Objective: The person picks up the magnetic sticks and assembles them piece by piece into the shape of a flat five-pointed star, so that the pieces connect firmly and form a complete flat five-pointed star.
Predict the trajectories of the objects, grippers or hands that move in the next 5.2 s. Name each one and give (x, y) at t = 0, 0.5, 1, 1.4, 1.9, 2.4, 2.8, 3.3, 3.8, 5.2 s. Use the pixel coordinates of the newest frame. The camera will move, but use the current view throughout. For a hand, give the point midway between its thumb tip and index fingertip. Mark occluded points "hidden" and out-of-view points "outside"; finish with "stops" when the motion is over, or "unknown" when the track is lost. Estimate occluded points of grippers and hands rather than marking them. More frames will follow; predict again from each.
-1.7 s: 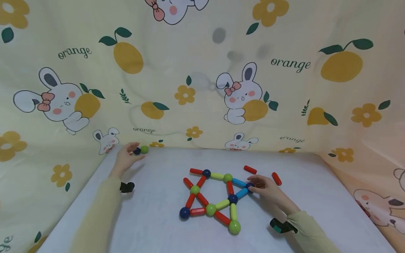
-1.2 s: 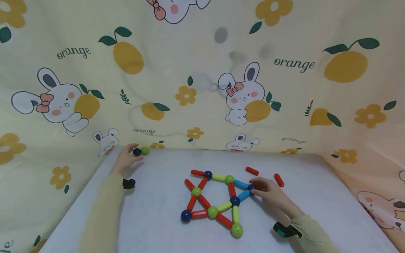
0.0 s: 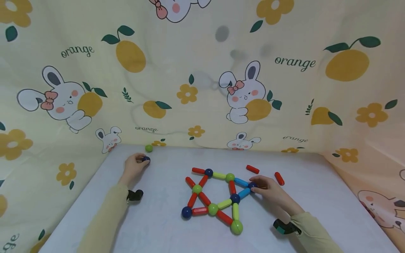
dark blue magnetic ball: (146, 160) (175, 167) (186, 168) (188, 169) stops
left hand: (152, 158) (178, 165) (189, 166) (191, 167) (191, 166) (189, 164) (188, 165) (188, 164) (185, 169) (196, 181)
right hand: (254, 183) (254, 183) (254, 184) (254, 184) (254, 184) (249, 168) (225, 159) (208, 159) (200, 166) (200, 169)

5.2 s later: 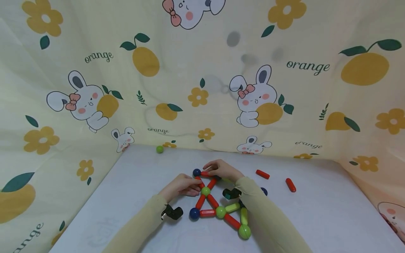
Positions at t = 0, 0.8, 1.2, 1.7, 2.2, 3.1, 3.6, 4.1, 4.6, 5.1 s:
dark blue magnetic ball: (197, 173) (197, 173) (197, 173) (197, 173) (204, 170) (227, 166) stops
red magnetic stick: (263, 174) (263, 174) (263, 174) (263, 174) (263, 174) (263, 174) (263, 174) (262, 172) (256, 174) (247, 184)
left hand: (205, 183) (204, 180) (201, 183) (201, 201) (200, 200) (197, 173) stops
right hand: (209, 171) (211, 168) (217, 166) (219, 168) (225, 170) (250, 175) (272, 170) (266, 171) (258, 173) (249, 184)

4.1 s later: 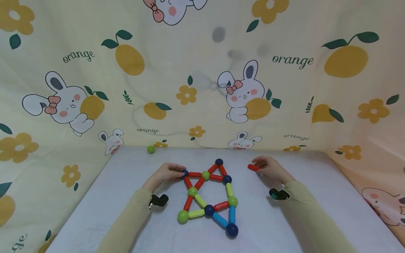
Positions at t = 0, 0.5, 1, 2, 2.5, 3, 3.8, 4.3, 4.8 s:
red magnetic stick: (253, 167) (248, 169) (239, 180) stops
red magnetic stick: (281, 177) (281, 177) (281, 177) (281, 177) (281, 177) (281, 177) (279, 179) (274, 179) (260, 187)
right hand: (257, 166) (250, 168) (241, 180) (258, 172) (284, 168) (283, 174) (280, 179) (275, 178) (263, 186)

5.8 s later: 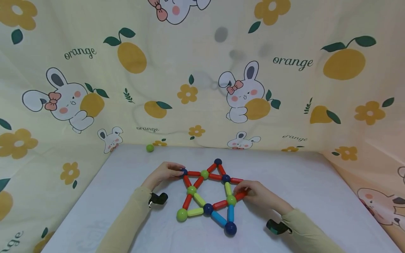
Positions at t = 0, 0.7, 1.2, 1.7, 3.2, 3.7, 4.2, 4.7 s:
magnetic stick-and-ball star frame: (209, 194) (209, 193) (210, 193) (214, 189) (218, 187) stops
dark blue magnetic ball: (218, 162) (218, 162) (218, 162) (207, 159) (186, 173) (186, 173) (186, 173) (185, 179)
red magnetic stick: (237, 181) (237, 181) (237, 181) (231, 170) (209, 162) stops
red magnetic stick: (240, 196) (242, 194) (242, 194) (240, 180) (223, 163) (223, 163) (223, 163) (219, 162)
left hand: (187, 170) (189, 167) (190, 166) (186, 175) (198, 204) (197, 195) (190, 159) (191, 166)
right hand: (242, 194) (237, 209) (229, 216) (247, 201) (250, 192) (244, 205) (244, 205) (251, 200)

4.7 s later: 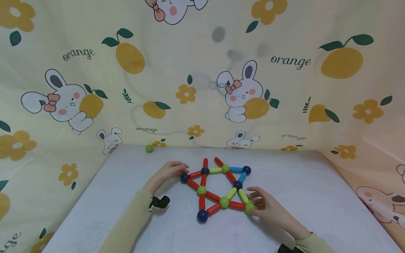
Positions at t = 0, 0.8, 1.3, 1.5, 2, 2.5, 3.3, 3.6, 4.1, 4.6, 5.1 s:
dark blue magnetic ball: (185, 179) (192, 203) stops
green magnetic ball: (149, 148) (149, 148) (149, 148) (149, 148) (150, 148) (154, 149) (164, 153) (175, 153) (192, 159) (200, 161) (200, 161)
red magnetic stick: (206, 163) (199, 176) stops
red magnetic stick: (218, 162) (209, 167) stops
left hand: (190, 165) (193, 184) (165, 155) (157, 149) (155, 146) (159, 148) (169, 152) (179, 152) (196, 159) (204, 159) (204, 159)
right hand: (250, 199) (264, 187) (264, 187) (264, 187) (264, 187) (264, 187) (264, 187) (264, 187) (264, 187) (264, 187) (260, 182)

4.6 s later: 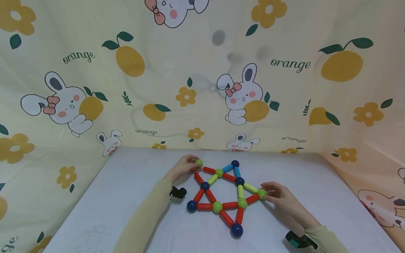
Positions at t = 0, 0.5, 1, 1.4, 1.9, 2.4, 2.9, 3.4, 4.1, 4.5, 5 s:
left hand: (203, 162) (204, 161) (204, 162) (204, 162) (203, 161) (202, 160) (198, 165) (199, 170) (201, 170) (201, 170) (202, 163)
right hand: (264, 190) (260, 185) (260, 186) (256, 177) (224, 158) (210, 162) stops

